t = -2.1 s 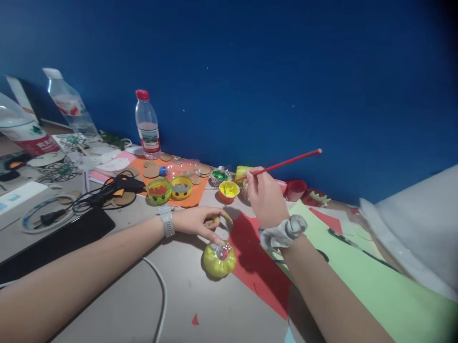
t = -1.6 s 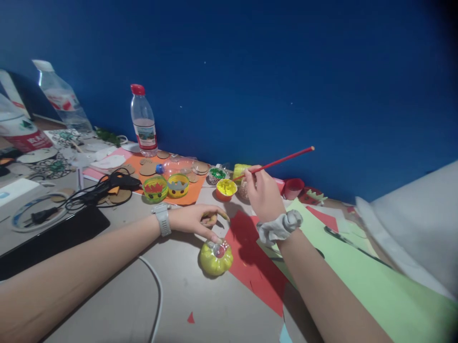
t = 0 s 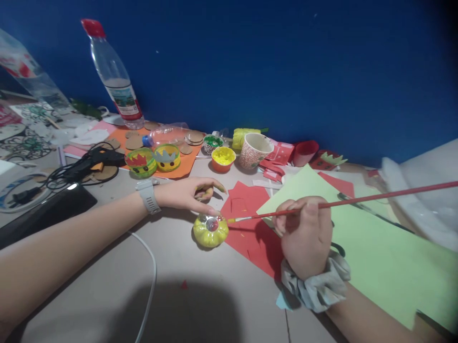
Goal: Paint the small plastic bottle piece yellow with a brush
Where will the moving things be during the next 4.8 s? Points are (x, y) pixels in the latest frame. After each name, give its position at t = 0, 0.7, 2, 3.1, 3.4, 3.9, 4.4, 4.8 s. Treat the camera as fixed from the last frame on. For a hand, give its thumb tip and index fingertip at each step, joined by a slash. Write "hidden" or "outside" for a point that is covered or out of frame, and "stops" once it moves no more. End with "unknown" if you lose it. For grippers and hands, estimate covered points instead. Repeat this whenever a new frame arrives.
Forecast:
long red paintbrush: (333, 204) (339, 206) (331, 200) (319, 200) (306, 201) (307, 200) (328, 207) (341, 215)
right hand: (309, 202)/(295, 210) (309, 200)/(296, 208) (306, 199)/(294, 206) (306, 194)/(291, 204) (296, 195)/(286, 207) (295, 196)/(286, 208) (305, 203)/(294, 212) (313, 209)/(301, 220)

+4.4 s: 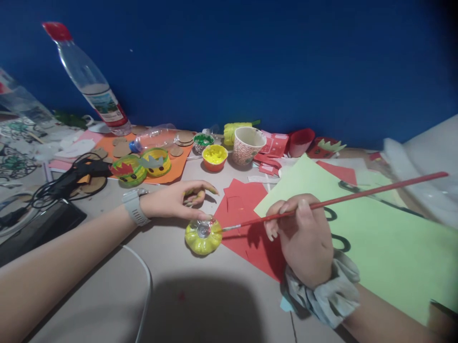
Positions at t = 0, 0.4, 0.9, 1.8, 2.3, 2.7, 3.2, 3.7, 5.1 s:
long red paintbrush: (323, 204) (338, 213) (341, 220) (309, 193) (300, 194) (325, 199) (312, 194) (319, 191) (274, 111)
right hand: (300, 201)/(288, 212) (308, 208)/(295, 222) (306, 219)/(295, 230) (300, 190)/(290, 203) (293, 189)/(283, 199) (303, 196)/(293, 206) (292, 194)/(283, 205) (294, 194)/(285, 204) (240, 123)/(233, 139)

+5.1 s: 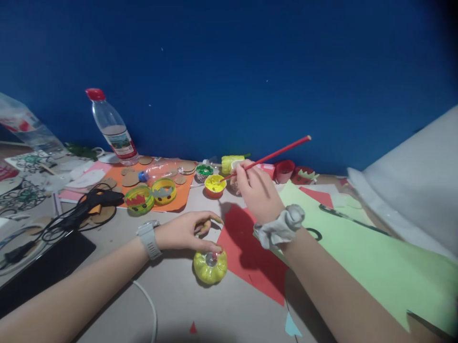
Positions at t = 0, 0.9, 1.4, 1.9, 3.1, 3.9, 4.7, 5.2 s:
long red paintbrush: (263, 159) (292, 142) (316, 236) (304, 241) (311, 249) (335, 261) (331, 256) (339, 256)
left hand: (222, 252)/(222, 228) (220, 252)/(221, 228) (218, 250)/(220, 224) (218, 251)/(222, 215) (218, 250)/(222, 220) stops
right hand: (239, 166)/(234, 176) (257, 149)/(250, 162) (326, 226)/(301, 238) (302, 236)/(285, 244) (304, 243)/(286, 251) (311, 254)/(295, 265) (314, 248)/(296, 258) (307, 246)/(291, 256)

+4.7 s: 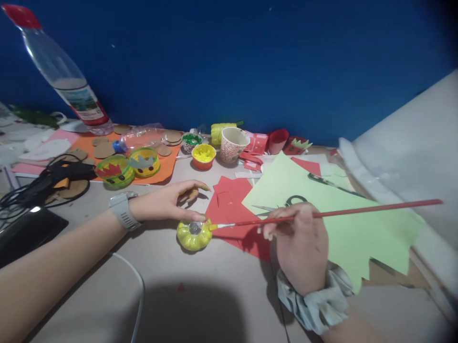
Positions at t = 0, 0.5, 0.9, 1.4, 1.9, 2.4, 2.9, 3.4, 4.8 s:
long red paintbrush: (321, 214) (327, 215) (350, 245) (339, 246) (339, 237) (331, 228) (333, 227) (340, 222) (288, 209)
left hand: (205, 219)/(209, 193) (205, 217)/(208, 193) (205, 217)/(208, 194) (206, 217)/(209, 195) (207, 216)/(209, 195) (206, 217)/(209, 196) (205, 217)/(208, 197) (200, 214)/(207, 192) (199, 211)/(206, 192)
right hand: (303, 209)/(284, 219) (296, 208)/(278, 219) (303, 231)/(288, 235) (298, 229)/(283, 232) (308, 227)/(291, 232) (298, 219)/(280, 220) (304, 221)/(285, 224) (290, 215)/(274, 222) (285, 200)/(271, 212)

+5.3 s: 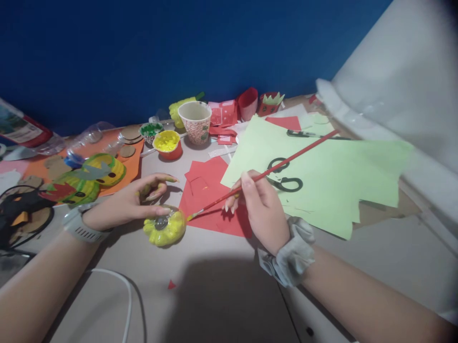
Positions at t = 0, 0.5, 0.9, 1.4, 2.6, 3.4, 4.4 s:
long red paintbrush: (260, 176) (262, 176) (268, 177) (263, 185) (274, 186) (271, 187) (269, 188)
yellow-painted plastic bottle bottom: (165, 227) (164, 224) (160, 215) stops
left hand: (170, 207)/(176, 185) (167, 202)/(174, 182) (159, 192)/(165, 177) (161, 193)/(166, 178) stops
right hand: (244, 175)/(239, 189) (253, 169)/(243, 186) (259, 160)/(241, 176) (249, 168)/(246, 187) (250, 172)/(246, 191) (251, 171)/(246, 190) (251, 168)/(246, 188)

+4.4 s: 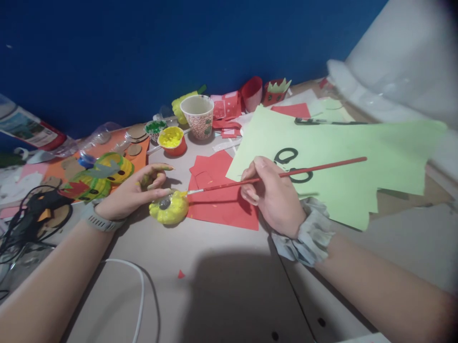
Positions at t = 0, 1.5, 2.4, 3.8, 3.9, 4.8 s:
long red paintbrush: (276, 176) (296, 173) (248, 158) (242, 94) (265, 137) (254, 189)
left hand: (168, 189)/(172, 171) (172, 192)/(175, 172) (165, 191)/(172, 168) (164, 194)/(174, 166) (165, 195)/(174, 163) (174, 193)/(180, 165)
right hand: (256, 157)/(251, 178) (262, 155)/(259, 179) (248, 150)/(236, 159) (219, 91)/(200, 111) (275, 123)/(240, 147) (228, 187)/(207, 197)

